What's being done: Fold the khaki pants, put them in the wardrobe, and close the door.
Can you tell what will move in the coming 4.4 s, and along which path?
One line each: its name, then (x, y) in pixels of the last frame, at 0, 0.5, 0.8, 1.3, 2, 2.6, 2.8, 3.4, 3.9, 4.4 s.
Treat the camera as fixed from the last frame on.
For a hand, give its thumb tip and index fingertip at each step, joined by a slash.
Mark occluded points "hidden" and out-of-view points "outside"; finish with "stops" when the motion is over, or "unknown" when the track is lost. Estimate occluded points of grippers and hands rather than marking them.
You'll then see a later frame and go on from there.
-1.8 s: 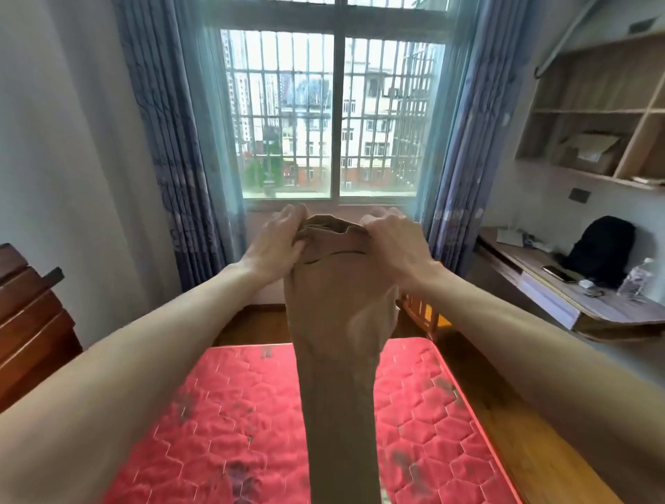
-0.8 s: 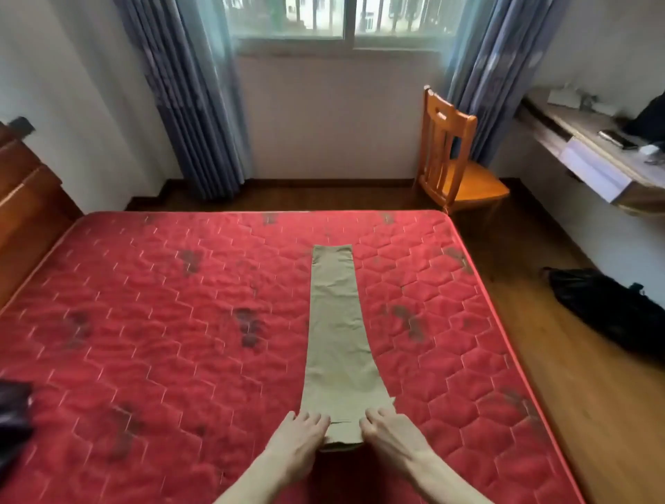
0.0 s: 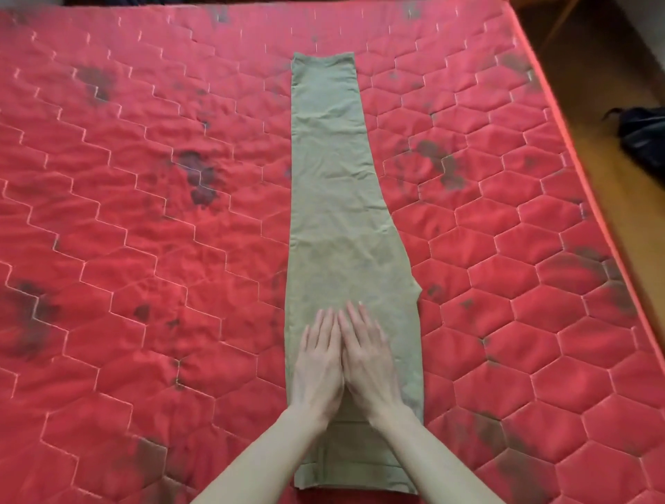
khaki pants: (345, 265) (345, 265) (345, 265) (349, 280) (348, 277) (347, 256) (345, 249) (343, 245) (344, 245) (342, 237)
left hand: (337, 355)/(336, 321) (327, 354)/(321, 318) (327, 433)/(352, 387) (300, 430)/(336, 404) (333, 388)/(344, 376) (310, 323)/(312, 324) (310, 308)/(298, 331) (308, 300)/(300, 304) (351, 367)/(343, 308) (307, 365)/(329, 323)
right hand: (345, 346)/(341, 314) (378, 341)/(393, 309) (374, 406)/(368, 354) (423, 442)/(380, 415) (407, 390)/(396, 376) (397, 311)/(404, 332) (401, 306)/(403, 326) (396, 291)/(402, 304) (355, 313)/(363, 281) (396, 364)/(376, 313)

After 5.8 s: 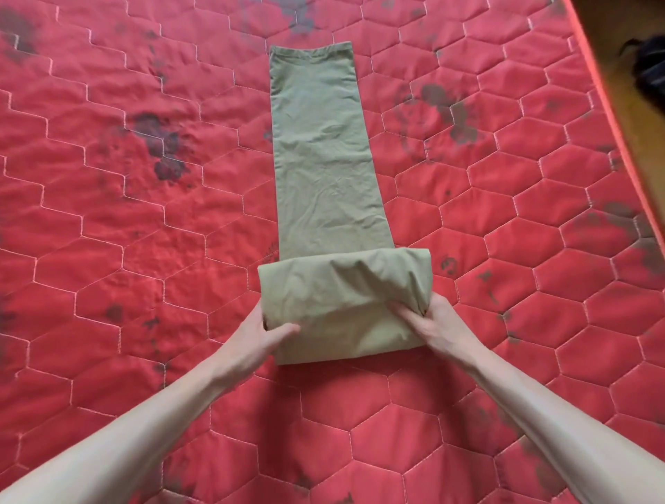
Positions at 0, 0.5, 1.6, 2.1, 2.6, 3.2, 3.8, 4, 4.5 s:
khaki pants: (338, 249) (337, 241) (336, 239) (336, 244) (336, 246) (337, 275) (333, 254) stops
left hand: (300, 326)/(299, 297) (282, 291)/(286, 294) (329, 329)/(323, 276) (304, 360)/(322, 298) (307, 353)/(332, 300) (286, 320)/(280, 298) (278, 260)/(272, 267) (277, 265)/(251, 252) (306, 293)/(307, 254)
right hand: (389, 303)/(393, 305) (411, 264)/(407, 290) (387, 286)/(394, 240) (376, 348)/(377, 281) (407, 353)/(395, 314) (417, 305)/(415, 287) (404, 231)/(397, 246) (403, 233)/(411, 216) (375, 273)/(371, 242)

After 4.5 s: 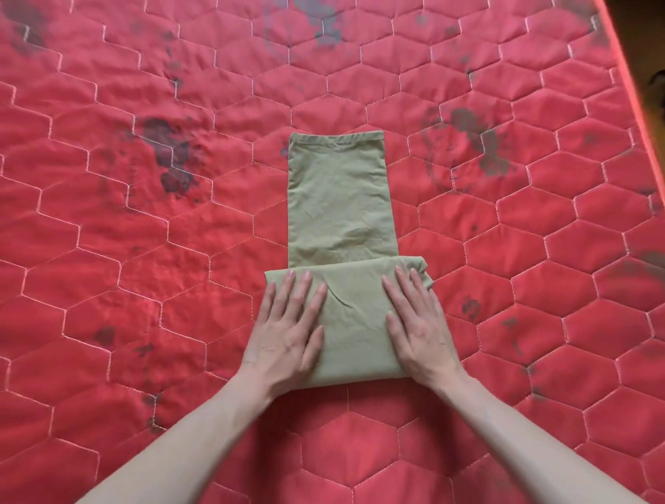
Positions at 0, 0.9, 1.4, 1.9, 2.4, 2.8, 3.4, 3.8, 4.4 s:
khaki pants: (348, 291) (354, 341) (343, 275) (346, 257) (350, 256) (349, 257) (332, 269) (355, 282) hidden
left hand: (315, 329)/(319, 286) (280, 360)/(298, 317) (270, 267)/(282, 259) (304, 243)/(281, 249) (344, 257)/(332, 217) (325, 242)/(270, 235) (301, 245)/(297, 255) (276, 265)/(273, 253) unknown
right hand: (392, 314)/(389, 278) (434, 352)/(405, 310) (396, 260)/(407, 251) (395, 230)/(413, 237) (378, 228)/(410, 201) (393, 248)/(427, 233) (373, 252)/(390, 249) (465, 248)/(472, 225) unknown

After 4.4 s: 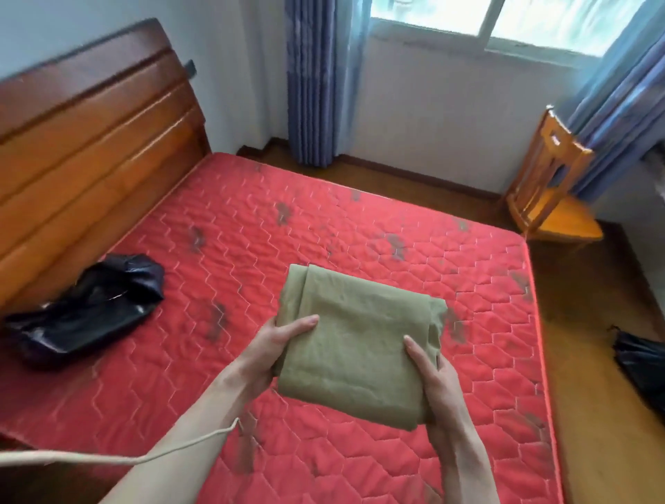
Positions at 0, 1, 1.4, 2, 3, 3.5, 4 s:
khaki pants: (359, 345) outside outside hidden hidden hidden hidden
left hand: (319, 321)/(318, 316) outside unknown
right hand: (402, 342)/(399, 340) outside unknown

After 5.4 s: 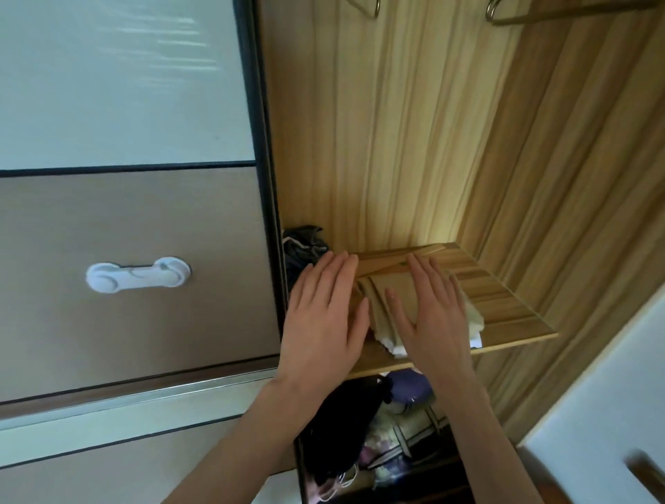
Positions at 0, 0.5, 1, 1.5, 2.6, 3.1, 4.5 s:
sliding wardrobe door with white latch: (125, 260) (125, 260) (37, 279) (80, 274) (240, 260) (328, 258) (456, 256)
left hand: (360, 297)/(348, 258) (209, 337)/(197, 291) (49, 349)/outside (101, 346)/(76, 273) (167, 348)/(154, 276) (268, 355)/(266, 286) (343, 356)/(341, 309)
right hand: (393, 288)/(415, 258) (275, 324)/(302, 282) (64, 340)/(64, 274) (132, 319)/(112, 265) (249, 302)/(273, 245) (362, 289)/(394, 232) (435, 329)/(462, 276)

